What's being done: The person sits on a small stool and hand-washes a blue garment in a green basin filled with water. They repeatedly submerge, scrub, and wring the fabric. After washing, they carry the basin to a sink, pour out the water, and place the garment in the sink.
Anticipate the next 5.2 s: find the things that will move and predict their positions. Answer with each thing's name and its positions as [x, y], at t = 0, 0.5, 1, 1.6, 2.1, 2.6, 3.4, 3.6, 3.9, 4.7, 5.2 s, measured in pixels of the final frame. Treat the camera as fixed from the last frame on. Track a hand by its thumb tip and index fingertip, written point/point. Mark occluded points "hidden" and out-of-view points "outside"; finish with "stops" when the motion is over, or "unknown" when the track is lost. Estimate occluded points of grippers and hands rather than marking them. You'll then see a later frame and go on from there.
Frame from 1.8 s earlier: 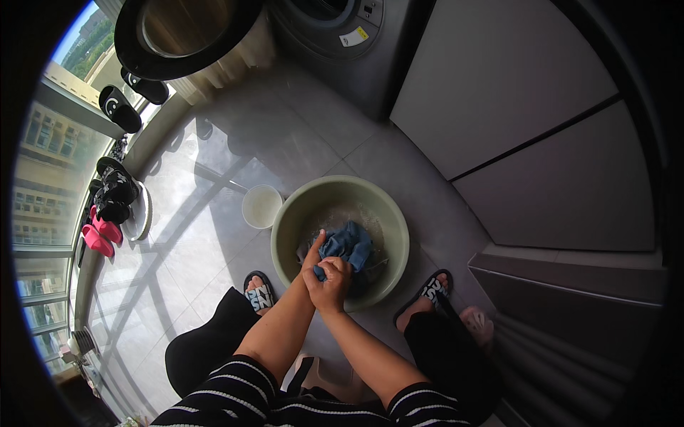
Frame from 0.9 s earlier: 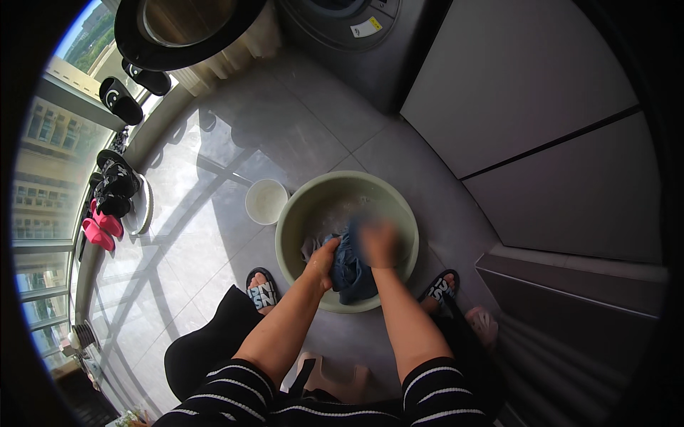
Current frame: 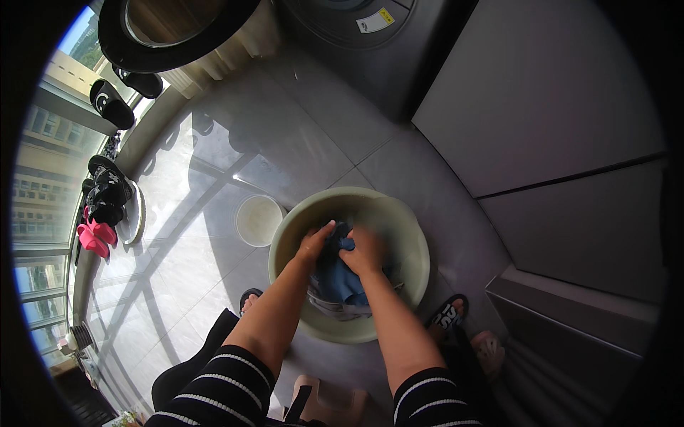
blue garment: [340, 269] [344, 289] [333, 287] [341, 295] [331, 287] [354, 311] [357, 316] [354, 318] [343, 299] [357, 290] [345, 291]
left hand: [331, 224]/[330, 224] [317, 247]/[341, 251] [316, 251]/[337, 256] [343, 276]/[349, 277] [327, 278]/[332, 280] [349, 280]/[361, 286] [321, 294]/[336, 281] [341, 314]/[353, 283] [333, 289]/[337, 274] [302, 258]/[348, 264] [322, 282]/[359, 277]
right hand: [341, 246]/[350, 238] [345, 284]/[362, 262] [314, 313]/[336, 305] [355, 287]/[360, 290] [324, 294]/[331, 295] [384, 267]/[376, 271] [439, 309]/[427, 293] [409, 312]/[394, 290] [382, 281]/[385, 262] [368, 326]/[367, 295] [334, 323]/[360, 269]

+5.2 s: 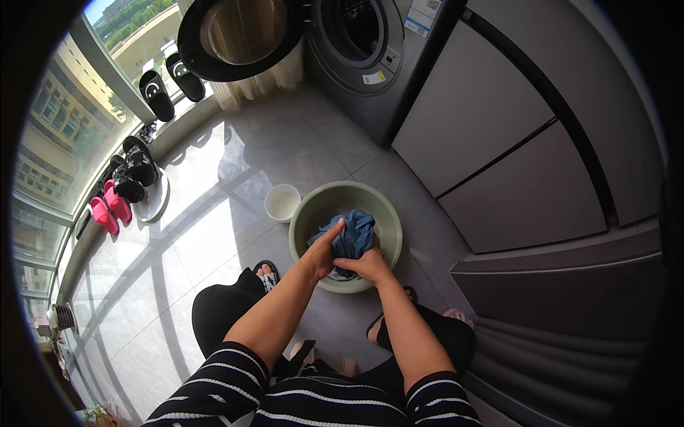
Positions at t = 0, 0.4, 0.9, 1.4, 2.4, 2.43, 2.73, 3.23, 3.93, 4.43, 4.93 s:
blue garment: [349, 235] [368, 232] [354, 246] hidden hidden hidden hidden hidden hidden hidden hidden
left hand: [339, 219]/[359, 226] [324, 207]/[335, 223] [325, 227]/[311, 221] [294, 241]/[283, 246] unknown
right hand: [340, 261]/[358, 228] [373, 240]/[380, 225] [369, 241]/[392, 240] [392, 248]/[399, 248] unknown

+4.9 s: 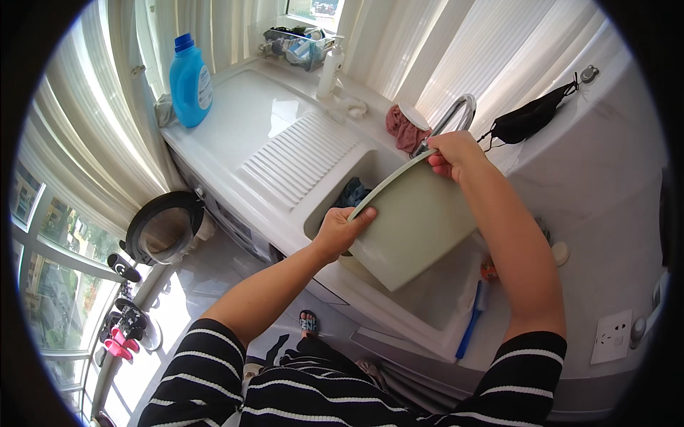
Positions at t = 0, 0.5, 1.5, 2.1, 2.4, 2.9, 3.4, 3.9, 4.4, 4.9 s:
green plastic basin: [411, 219] [404, 200] [286, 199] [161, 266] [186, 306] [185, 309] [183, 300] stops
small white plastic tub: [235, 331] [235, 331] [235, 331] [235, 331] [235, 331] [235, 331] [236, 335] [210, 285] [305, 117] [376, 115]
left hand: [373, 210]/[376, 224] [356, 175]/[367, 195] [268, 286]/[261, 285] [159, 315]/[163, 313] [194, 338]/[197, 337] [195, 335]/[199, 335] [231, 344]/[232, 346] [189, 299]/[191, 287] [277, 120]/[275, 129] [366, 115]/[361, 122]
right hand: [432, 145]/[431, 145] [381, 117]/[384, 111] [359, 261]/[349, 258] [197, 287]/[202, 285] [243, 319]/[246, 321] [252, 334]/[255, 330] [249, 337]/[248, 332] [260, 304]/[260, 292] [361, 265]/[362, 258] [382, 262]/[385, 259]

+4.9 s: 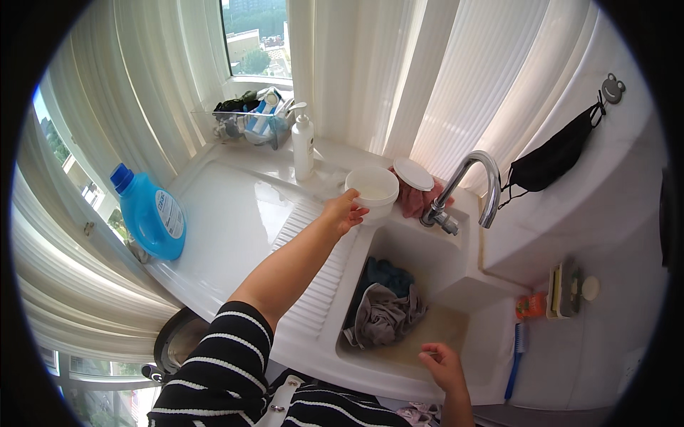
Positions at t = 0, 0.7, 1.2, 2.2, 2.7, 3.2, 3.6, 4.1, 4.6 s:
blue garment: [383, 278] [383, 278] [375, 293] [418, 272] [334, 251] [342, 267] [379, 280] [441, 282] [411, 247]
gray garment: [385, 316] [387, 320] [433, 343] stops
small white plastic tub: [372, 193] [362, 184] stops
left hand: [360, 193]/[356, 199] [365, 245]/[359, 241] [367, 292]/[362, 284] [393, 245]/[399, 245] [300, 208]/[299, 192] [301, 231]/[296, 231] [330, 278]/[344, 247] [380, 215]/[375, 214] [368, 102]/[365, 122]
right hand: [421, 355]/[423, 347] [372, 324]/[376, 304] [383, 317]/[389, 290] [452, 257]/[447, 261] [363, 261]/[370, 253] [407, 286]/[401, 282] [493, 308]/[495, 302] [555, 307]/[561, 290] [548, 303]/[557, 286]

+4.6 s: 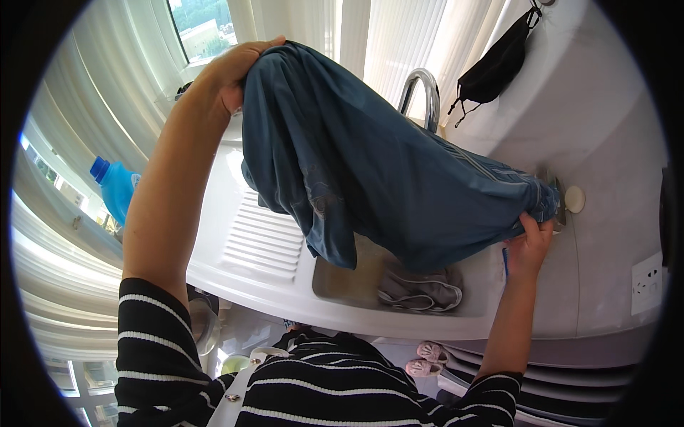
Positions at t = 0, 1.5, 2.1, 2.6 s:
blue garment: [369, 171] [288, 212] [290, 214] [294, 214]
left hand: [287, 38]/[291, 57] [273, 236]/[261, 234] stops
right hand: [527, 211]/[533, 193] [323, 133]/[324, 129] [293, 197]/[292, 195] [322, 212]/[316, 212]

